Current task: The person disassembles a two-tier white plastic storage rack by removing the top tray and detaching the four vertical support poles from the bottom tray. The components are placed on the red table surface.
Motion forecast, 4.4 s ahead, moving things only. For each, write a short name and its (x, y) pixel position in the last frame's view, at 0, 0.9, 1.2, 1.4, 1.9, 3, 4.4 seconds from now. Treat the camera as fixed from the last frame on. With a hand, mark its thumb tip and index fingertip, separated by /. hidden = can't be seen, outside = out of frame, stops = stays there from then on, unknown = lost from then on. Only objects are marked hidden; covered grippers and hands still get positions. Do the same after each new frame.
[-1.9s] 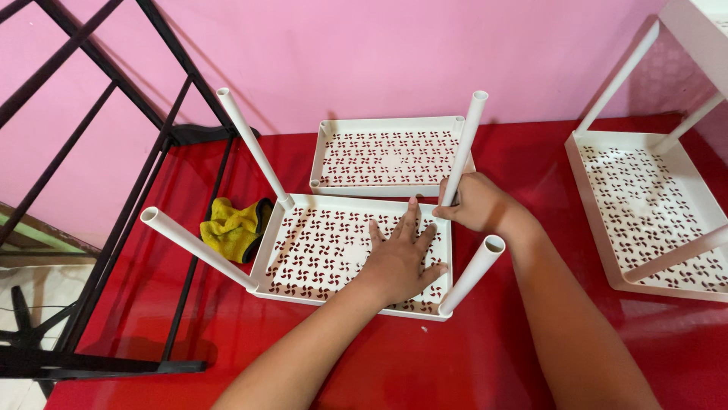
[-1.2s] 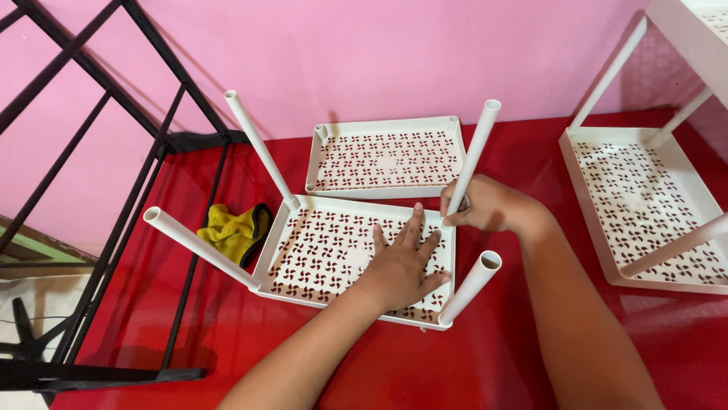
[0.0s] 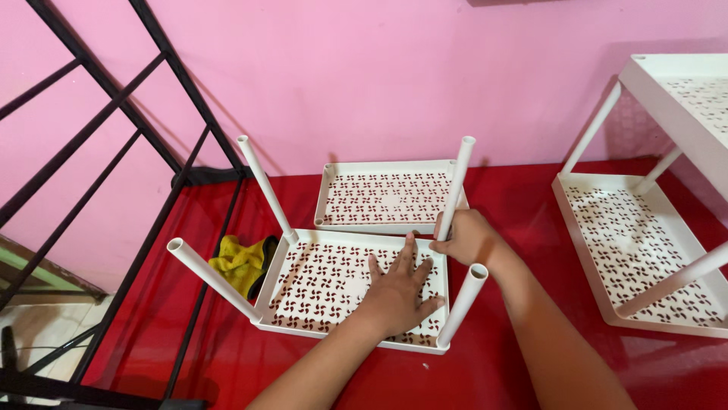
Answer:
white plastic pole: (455, 191) (416, 150) (411, 192) (409, 188) (411, 195) stops
white plastic pole: (461, 305) (461, 305) (461, 305) (461, 305) (461, 305) (462, 279) (458, 272)
left hand: (443, 302)/(427, 259) (442, 303)/(428, 259) (442, 302)/(428, 258) (442, 299)/(428, 257) (428, 293)/(420, 254) (431, 335)/(430, 311) (436, 329)/(431, 306)
right hand: (434, 249)/(439, 239) (444, 200)/(444, 168) (451, 225)/(448, 182) (453, 236)/(438, 201) (456, 344)/(438, 322) (448, 324)/(453, 318) (455, 286)/(452, 300)

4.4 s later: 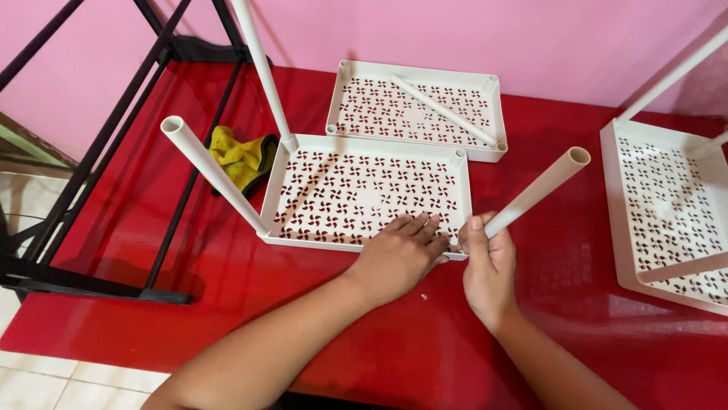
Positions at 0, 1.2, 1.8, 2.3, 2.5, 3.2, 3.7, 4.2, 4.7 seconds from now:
white perforated plastic tray: (369, 196) (387, 212) (388, 204) (369, 201) (367, 204) (377, 209) (380, 210) (383, 211) (390, 213)
white plastic pole: (526, 200) (546, 246) (545, 238) (532, 205) (527, 205) (538, 217) (546, 221) (552, 225) (560, 239)
left hand: (443, 261)/(441, 238) (449, 293)/(454, 266) (446, 281)/(450, 256) (434, 262)/(439, 238) (438, 264)/(440, 240) (450, 275)/(450, 254) (451, 281)/(453, 260) (451, 285)/(455, 261) (450, 295)/(457, 274)
right hand: (476, 221)/(468, 235) (465, 274)/(500, 289) (460, 268)/(495, 273) (467, 239)/(470, 229) (479, 227)/(471, 234) (480, 224)/(489, 260) (478, 232)/(495, 265) (474, 242)/(500, 270) (476, 272)/(506, 291)

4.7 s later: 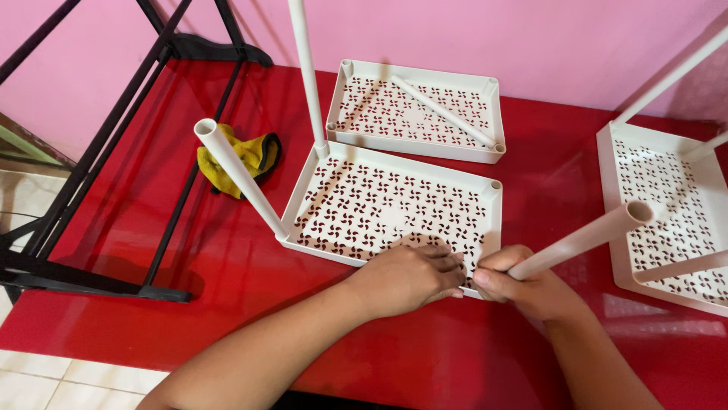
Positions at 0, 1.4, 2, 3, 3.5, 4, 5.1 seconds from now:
white perforated plastic tray: (394, 216) (374, 195) stops
white plastic pole: (566, 247) (531, 200) stops
left hand: (453, 299)/(459, 278) (435, 256)/(437, 238) (441, 266)/(441, 231) stops
right hand: (479, 276)/(509, 295) (459, 248)/(477, 242) (466, 249)/(474, 242) (460, 255)/(478, 249) (470, 251)/(474, 245) (464, 260)/(477, 250) (467, 261)/(479, 250)

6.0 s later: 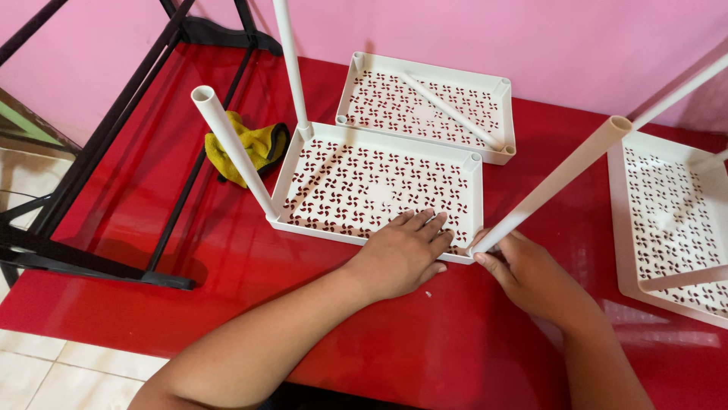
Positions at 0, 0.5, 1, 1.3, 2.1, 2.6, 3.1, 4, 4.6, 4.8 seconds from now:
white perforated plastic tray: (381, 189) (381, 189) (380, 192) (379, 192) (469, 221) (511, 229) (525, 230) (531, 226) stops
white plastic pole: (548, 188) (573, 164) (478, 142) (465, 110) (450, 112) stops
white plastic pole: (291, 57) (291, 57) (291, 57) (291, 57) (391, 80) (457, 83) stops
white plastic pole: (237, 155) (237, 155) (237, 155) (237, 155) (372, 193) (428, 198) (437, 194) (447, 195) stops
left hand: (440, 270)/(447, 236) (439, 267)/(447, 236) (440, 263)/(446, 238) (442, 265)/(445, 238) (443, 269)/(455, 257) (401, 198)/(399, 204) (406, 227)/(426, 219) (423, 253)/(436, 240) (425, 253)/(441, 231) (425, 251)/(449, 225)
right hand: (479, 257)/(480, 245) (492, 250)/(486, 236) (514, 207)/(519, 199) (513, 151)/(522, 136) (555, 226)/(560, 185) (496, 221)/(505, 193) (434, 264)/(426, 252) (439, 265)/(432, 250) stops

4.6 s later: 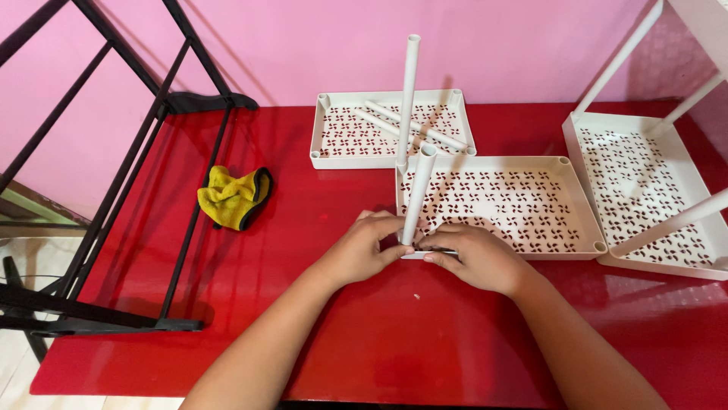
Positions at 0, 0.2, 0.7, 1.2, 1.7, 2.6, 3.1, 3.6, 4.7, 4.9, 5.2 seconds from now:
white perforated plastic tray: (497, 208) (497, 207) (499, 207) (499, 207) (498, 208) (479, 228) stops
white plastic pole: (407, 101) (407, 101) (407, 101) (407, 101) (407, 101) (383, 137) (380, 144) stops
white plastic pole: (417, 197) (417, 196) (420, 196) (419, 196) (418, 198) (414, 271) stops
left hand: (411, 252)/(420, 230) (409, 250)/(424, 222) (411, 247)/(420, 231) (415, 247)/(415, 230) (418, 247)/(408, 230) (382, 202)/(377, 171) (379, 203)/(382, 191) (386, 202)/(369, 194) (382, 206)/(376, 193) (384, 206)/(375, 195) (386, 206)/(371, 197)
right hand: (427, 261)/(421, 249) (427, 262)/(419, 249) (428, 260)/(419, 245) (428, 260)/(424, 247) (429, 260)/(423, 247) (431, 307)/(426, 299) (434, 316)/(427, 307) (434, 316)/(426, 305) (435, 317)/(437, 303) stops

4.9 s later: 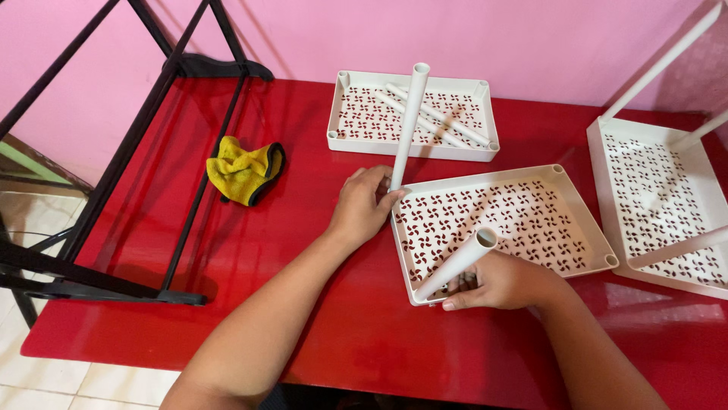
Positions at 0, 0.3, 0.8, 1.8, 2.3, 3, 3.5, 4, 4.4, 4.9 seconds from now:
white perforated plastic tray: (499, 230) (498, 229) (497, 231) (499, 229) (497, 231) (496, 229) (497, 229) (515, 207) stops
white plastic pole: (408, 128) (407, 126) (407, 129) (407, 125) (406, 92) (408, 127) (416, 140) stops
white plastic pole: (453, 266) (453, 266) (453, 266) (453, 266) (453, 266) (453, 266) (453, 266) (453, 266) (450, 188) (451, 188)
left hand: (403, 193)/(394, 181) (405, 193)/(390, 182) (396, 198)/(396, 189) (405, 188)/(388, 184) (362, 159)/(356, 148) (365, 170)/(336, 125) (387, 206)/(403, 191) (398, 238)/(419, 221) (416, 249)/(432, 236) (423, 248)/(434, 231)
right hand: (446, 310)/(451, 294) (447, 309)/(452, 292) (446, 310)/(452, 291) (440, 313)/(417, 289) (445, 311)/(429, 279) (443, 307)/(442, 286) (444, 308)/(446, 287) (441, 257)/(439, 246) stops

